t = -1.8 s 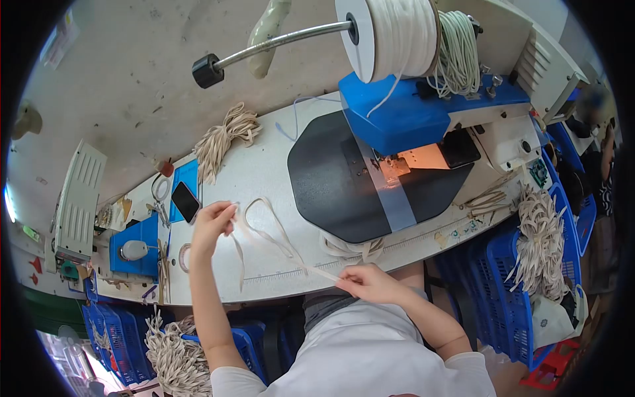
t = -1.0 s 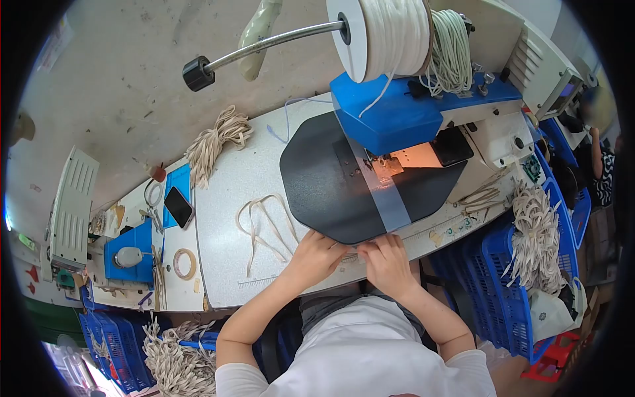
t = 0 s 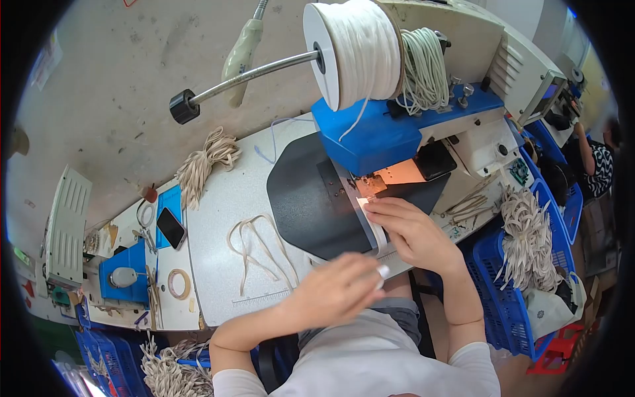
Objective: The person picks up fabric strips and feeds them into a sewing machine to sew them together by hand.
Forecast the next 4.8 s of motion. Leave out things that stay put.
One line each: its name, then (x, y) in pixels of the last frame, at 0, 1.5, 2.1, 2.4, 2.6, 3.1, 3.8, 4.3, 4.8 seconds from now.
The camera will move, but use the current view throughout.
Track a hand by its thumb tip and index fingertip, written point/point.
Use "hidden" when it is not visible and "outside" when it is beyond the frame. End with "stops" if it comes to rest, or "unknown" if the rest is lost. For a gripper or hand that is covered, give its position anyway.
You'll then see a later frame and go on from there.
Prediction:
cream fabric strip: (382, 253) (394, 268) (372, 227) (363, 213) (360, 207) (358, 200) (364, 195) (362, 186) (361, 185)
left hand: (378, 292)/(380, 271) (356, 209)/(355, 191) (356, 208)/(355, 191) (356, 208)/(356, 189) (353, 208)/(356, 190) (351, 206)/(355, 189) (347, 209)/(353, 190) stops
right hand: (386, 230)/(371, 216) (373, 197)/(372, 188) (373, 199)/(372, 189) (374, 201)/(369, 190) (374, 202)/(368, 195) (375, 202)/(367, 193) (370, 202)/(367, 192) (373, 197)/(371, 185) (374, 197)/(372, 184)

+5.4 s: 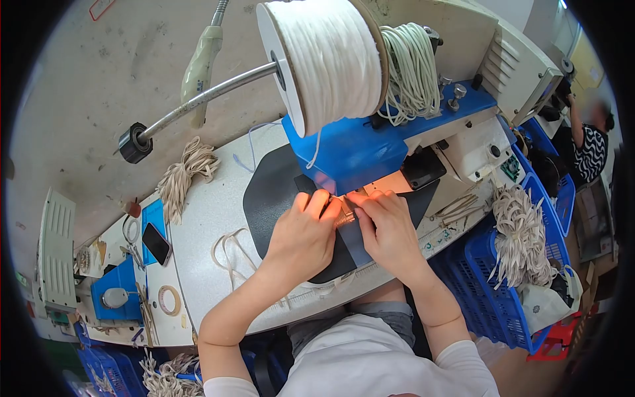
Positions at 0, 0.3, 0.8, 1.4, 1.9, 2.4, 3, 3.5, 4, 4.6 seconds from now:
cream fabric strip: (341, 201) (330, 201) (329, 202) (316, 231) (262, 266) (239, 241) hidden hidden hidden hidden
cream fabric strip: hidden hidden hidden hidden hidden hidden (319, 278) (357, 329) (391, 313) (387, 292)
left hand: (330, 226)/(338, 202) (315, 185)/(323, 171) (310, 167)/(316, 156) (297, 228)/(295, 218) (192, 268)/(192, 259) (230, 246)/(220, 234) (294, 267)/(298, 253) (327, 358)/(336, 350) (349, 285)/(342, 253) (334, 241)/(335, 217)
right hand: (358, 215)/(351, 198) (356, 217)/(347, 200) (357, 217)/(348, 200) (337, 247)/(343, 247) (379, 286)/(380, 291) (321, 305)/(318, 298) (334, 266)/(331, 252) (331, 303)/(326, 294) (369, 271)/(360, 257) (357, 220)/(350, 202)

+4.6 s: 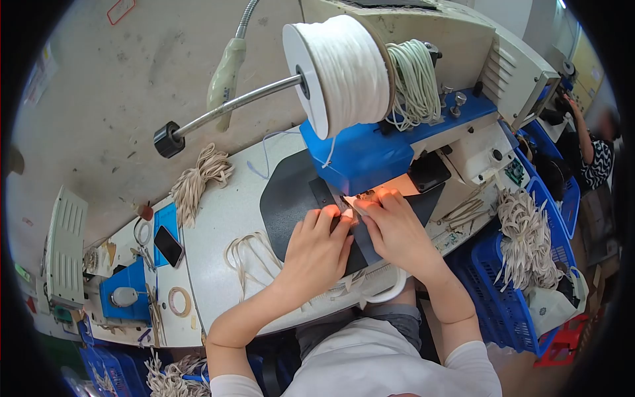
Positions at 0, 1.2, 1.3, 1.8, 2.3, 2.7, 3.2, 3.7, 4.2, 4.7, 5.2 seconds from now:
cream fabric strip: (397, 288) (394, 277) (390, 275) (365, 234) (354, 220) (351, 214) (357, 208) (299, 170) (298, 161) (352, 202) (345, 205)
left hand: (347, 240)/(348, 218) (347, 224)/(349, 208) (346, 224)/(349, 208) (346, 225)/(349, 207) (345, 225)/(349, 206) (346, 224)/(349, 206) (342, 227)/(348, 206) (341, 229)/(348, 207) (340, 229)/(348, 206) (339, 225)/(348, 205) (330, 178)/(338, 158)

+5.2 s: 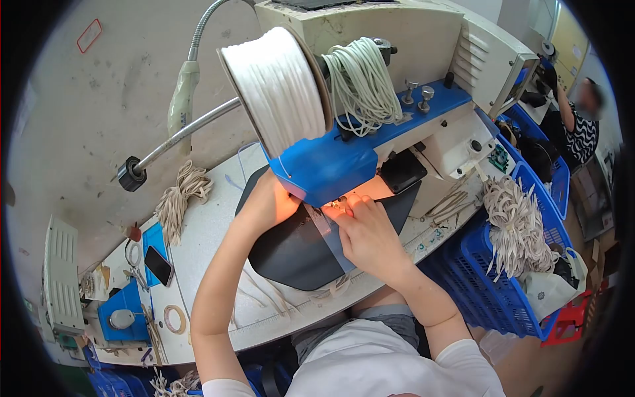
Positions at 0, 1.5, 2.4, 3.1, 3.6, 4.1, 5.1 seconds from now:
cream fabric strip: (317, 214) (240, 258) hidden hidden hidden hidden hidden
cream fabric strip: hidden hidden (312, 293) (341, 325) (421, 329) (378, 290) (379, 294)
left hand: (301, 188)/(308, 167) (234, 263)/(225, 252) (299, 293)/(296, 289) (332, 337)/(328, 333) (373, 373)/(374, 354) (336, 269)/(337, 250) (321, 234)/(322, 218)
right hand: (342, 227)/(330, 208) (322, 304)/(322, 298) (320, 288)/(316, 281) (371, 328)/(348, 328) (376, 292)/(371, 278) (352, 246)/(343, 233) (343, 222)/(339, 207)

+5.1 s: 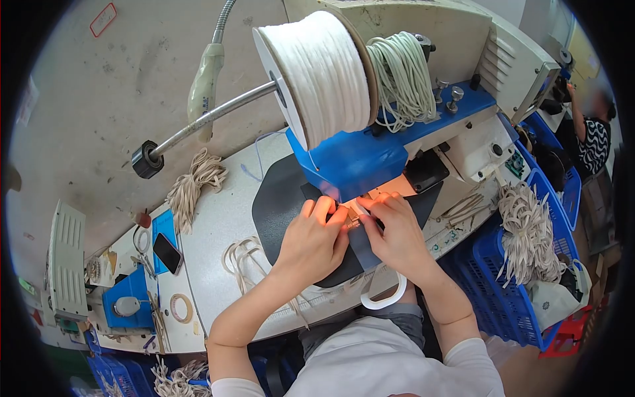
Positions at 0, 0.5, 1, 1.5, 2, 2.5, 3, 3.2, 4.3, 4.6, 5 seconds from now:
cream fabric strip: (397, 294) (396, 291) (377, 268) (352, 236) (349, 225) (346, 218) (352, 210) (352, 205) (353, 203) (348, 205) (335, 206)
left hand: (342, 230)/(344, 214) (342, 231)/(340, 217) (340, 230)/(344, 208) (339, 229)/(344, 210) (336, 227)/(343, 212) (333, 228)/(343, 210) (336, 229)/(342, 209) (336, 231)/(342, 211) (335, 233)/(341, 210) (333, 230)/(343, 206) (318, 179)/(323, 161)

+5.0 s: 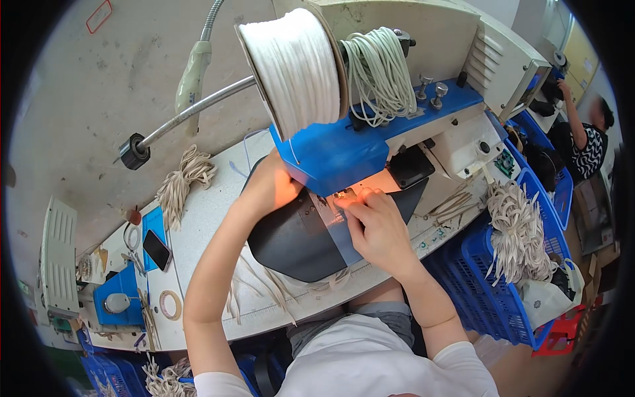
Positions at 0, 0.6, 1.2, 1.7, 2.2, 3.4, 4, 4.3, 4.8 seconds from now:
cream fabric strip: (319, 202) (309, 229) (268, 293) (236, 246) hidden hidden hidden hidden hidden
cream fabric strip: hidden hidden hidden hidden (313, 284) (371, 284) (382, 280) stops
left hand: (303, 175)/(309, 157) (292, 226)/(287, 222) (178, 282)/(172, 268) (220, 243)/(214, 239) (303, 274)/(300, 263) (352, 299)/(352, 281) (325, 228)/(327, 211) (326, 225)/(328, 209) (324, 221)/(327, 206)
right hand: (350, 214)/(341, 203) (329, 241)/(332, 236) (385, 291)/(387, 291) (310, 316)/(311, 313) (323, 277)/(322, 271) (366, 252)/(355, 243) (348, 222)/(340, 206) (350, 218)/(344, 198) (348, 214)/(342, 195)

